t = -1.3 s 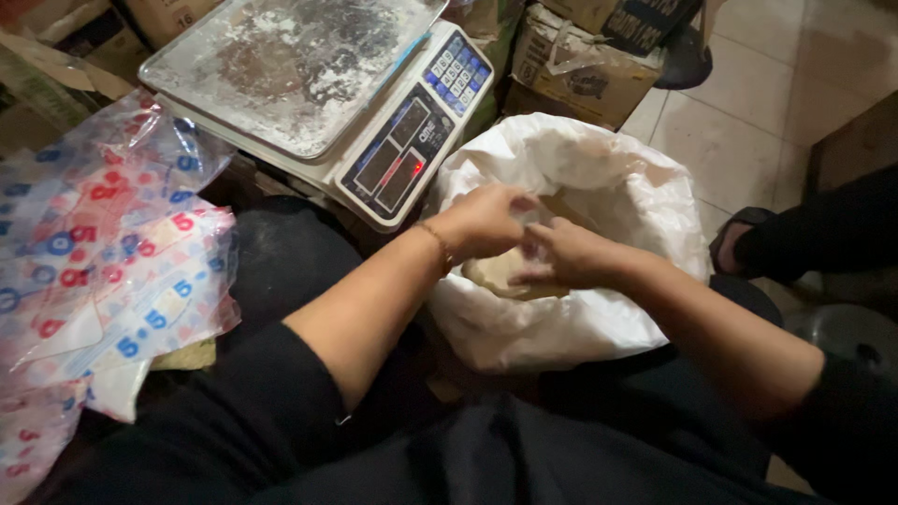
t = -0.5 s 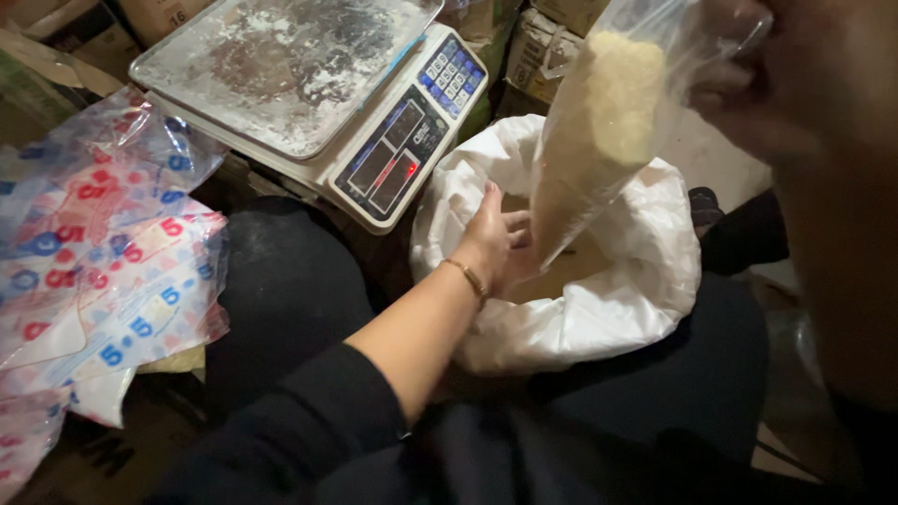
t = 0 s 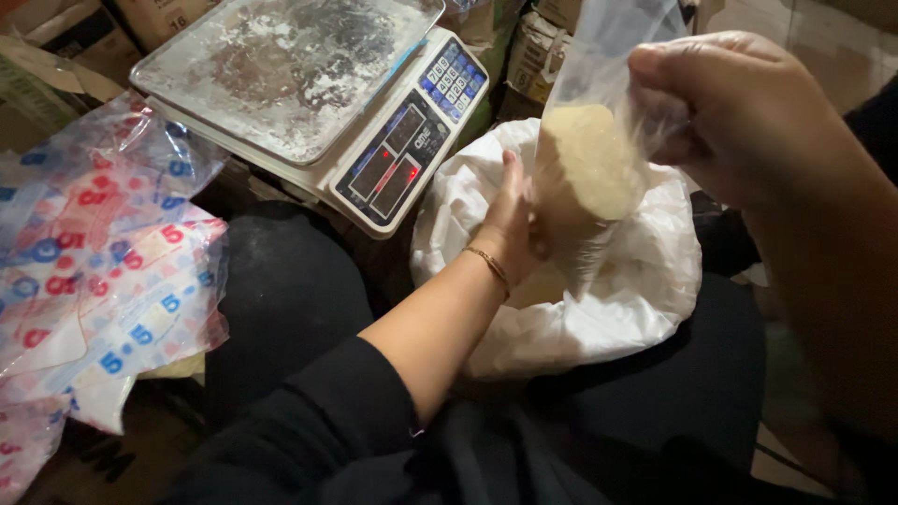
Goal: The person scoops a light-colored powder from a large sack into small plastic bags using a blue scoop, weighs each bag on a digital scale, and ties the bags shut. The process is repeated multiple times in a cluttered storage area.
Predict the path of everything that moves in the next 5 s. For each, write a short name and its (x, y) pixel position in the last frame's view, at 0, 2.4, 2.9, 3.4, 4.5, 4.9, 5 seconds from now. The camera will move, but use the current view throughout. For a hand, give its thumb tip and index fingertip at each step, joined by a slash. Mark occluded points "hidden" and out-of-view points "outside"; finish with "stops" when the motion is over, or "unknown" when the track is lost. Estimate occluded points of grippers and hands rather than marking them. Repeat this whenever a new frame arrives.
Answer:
clear plastic bag of pale powder: (589, 168) (284, 48) (306, 55) (295, 47) (314, 48) stops
right hand: (634, 46)/(655, 97) (371, 18)/(368, 45) (440, 13)/(430, 35) (407, 39)/(414, 38) (522, 249)/(530, 239) (495, 284)/(500, 263) (496, 289)/(501, 271)

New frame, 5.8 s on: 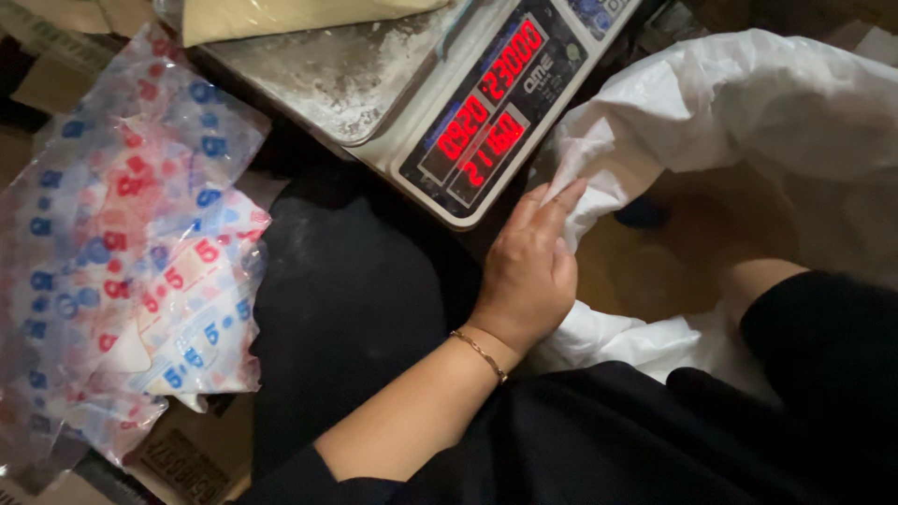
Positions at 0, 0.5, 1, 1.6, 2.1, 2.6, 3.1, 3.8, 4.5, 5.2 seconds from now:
clear plastic bag of pale powder: (309, 11) (309, 11) (309, 11) (309, 11) (309, 11) (309, 11) (309, 11) outside outside outside
blue plastic scoop: (643, 213) hidden hidden (609, 221) (681, 240) (716, 244) (773, 196) outside outside outside
left hand: (560, 243)/(579, 180) (566, 242)/(585, 179) (576, 243)/(590, 177) (572, 239)/(583, 177) (578, 234)/(586, 182) (572, 157)/(601, 99) (379, 15)/outside (278, 44)/outside (273, 6)/outside (358, 61)/outside
right hand: (585, 175)/(593, 160) (598, 241)/(603, 229) (592, 210)/(597, 203) (623, 233)/(622, 239) (719, 268)/(702, 272) (768, 287)/(740, 293) (826, 231)/(806, 248) outside outside outside

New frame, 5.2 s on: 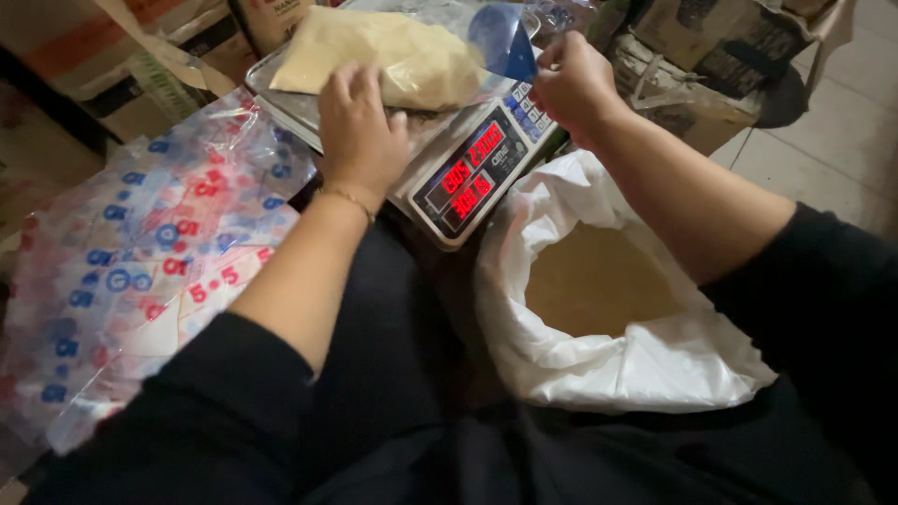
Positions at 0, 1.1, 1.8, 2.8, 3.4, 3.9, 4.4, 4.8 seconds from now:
blue plastic scoop: (514, 50) (617, 223) (571, 68) (602, 114) (553, 72) (569, 92) (575, 275) (531, 286)
left hand: (399, 115)/(373, 65) (422, 152)/(420, 138) (387, 149)/(379, 114) (313, 152)/(304, 146) (357, 178)/(352, 146) (354, 183)/(345, 151) (358, 179)/(353, 152) (351, 177)/(345, 150)
right hand: (543, 74)/(543, 66) (652, 242)/(636, 238) (605, 93)/(596, 93) (630, 133)/(617, 131) (575, 87)/(568, 88) (601, 116)/(592, 115) (606, 276)/(601, 277) (545, 297)/(545, 296)

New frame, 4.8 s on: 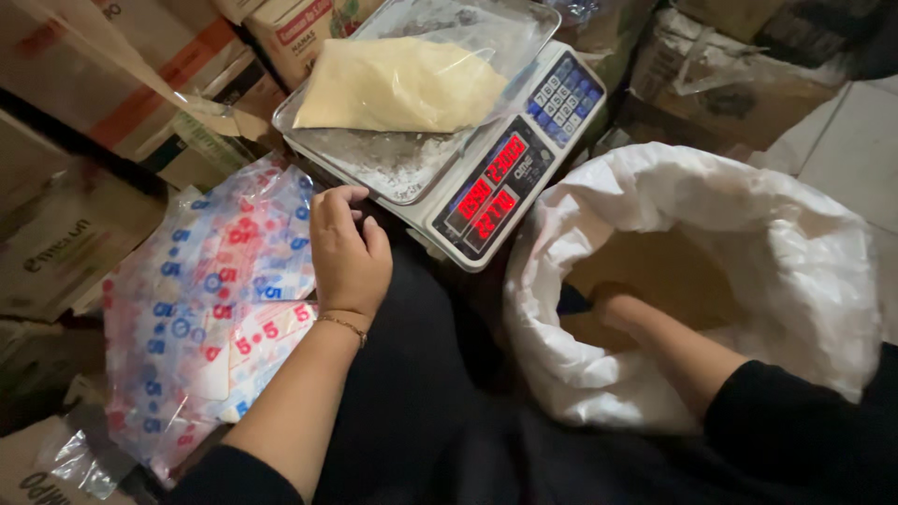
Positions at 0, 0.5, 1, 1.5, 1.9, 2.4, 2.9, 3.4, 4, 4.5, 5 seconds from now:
blue plastic scoop: (575, 300) (572, 296) (636, 297) (658, 244) (583, 106) (513, 75) (618, 141) (652, 167) (664, 282) (578, 330) (578, 330)
left hand: (371, 220)/(363, 195) (369, 219)/(361, 193) (371, 218)/(361, 193) (374, 219)/(364, 197) (371, 222)/(362, 199) (368, 225)/(357, 198) (369, 224)/(359, 200) (371, 221)/(361, 198) (369, 220)/(360, 196) (371, 220)/(361, 196) (221, 284)/(197, 263)
right hand: (591, 313)/(591, 311) (583, 307)/(581, 309) (679, 311)/(663, 311) (705, 262)/(678, 252) (626, 113)/(610, 114) (545, 77)/(547, 82) (674, 143)/(647, 142) (711, 178)/(679, 169) (727, 268)/(700, 273) (634, 290)/(639, 286) (594, 273)/(594, 267)

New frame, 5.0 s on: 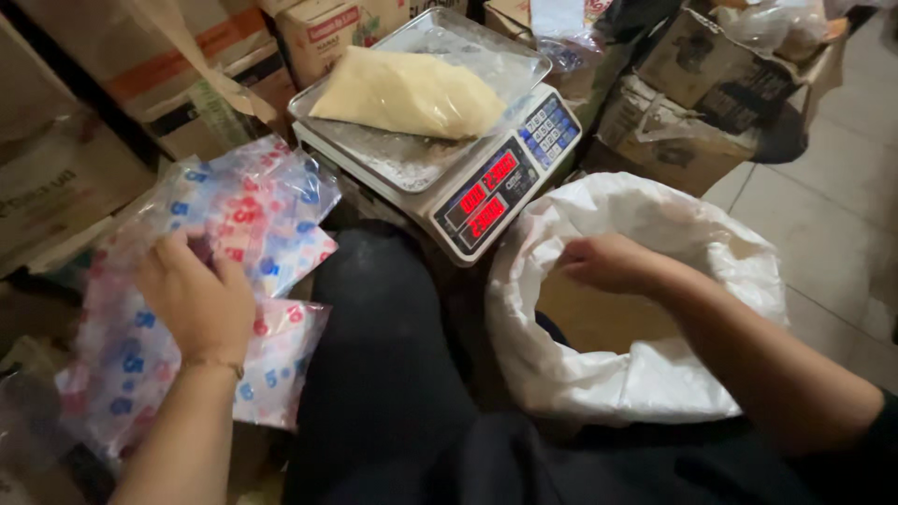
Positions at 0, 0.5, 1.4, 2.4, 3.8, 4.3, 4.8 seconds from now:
clear plastic bag of pale powder: (411, 94) (411, 94) (411, 94) (411, 94) (399, 97) (398, 80) (391, 22)
red and blue printed plastic bag packs: (210, 288) (184, 291) (207, 270) (218, 271) (287, 230) stops
left hand: (220, 251)/(200, 226) (221, 256)/(197, 239) (203, 251)/(224, 198) (209, 257)/(225, 250) (503, 120)/(496, 110) (455, 28)/(445, 35) outside
right hand: (563, 273)/(561, 269) (280, 335)/(287, 310) (380, 218)/(393, 222) (444, 238)/(451, 229) (524, 87)/(526, 78) (523, 10)/(523, 15) outside

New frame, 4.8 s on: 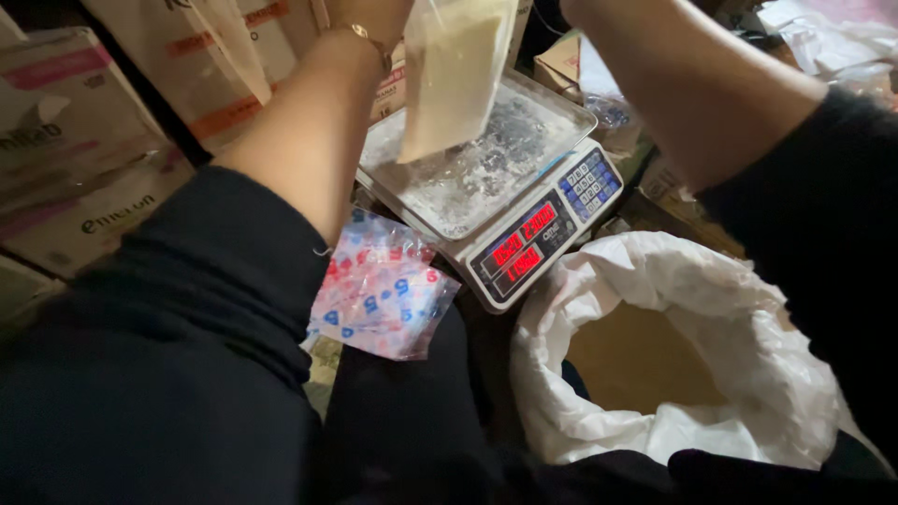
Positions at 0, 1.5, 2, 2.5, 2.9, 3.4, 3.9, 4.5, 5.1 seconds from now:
clear plastic bag of pale powder: (453, 77) (460, 101) (454, 99) (449, 107) (447, 111) (457, 127) (455, 132) (497, 134) (579, 363)
left hand: outside/(405, 15) outside outside outside outside (501, 86)/(468, 61) (480, 64)/(476, 61) (528, 14)/(526, 47) (619, 291)/(628, 303)
right hand: outside outside outside outside (467, 31)/(452, 9) (428, 14)/(432, 9) (490, 11)/(487, 22) (545, 89)/(524, 67) (562, 339)/(556, 308)

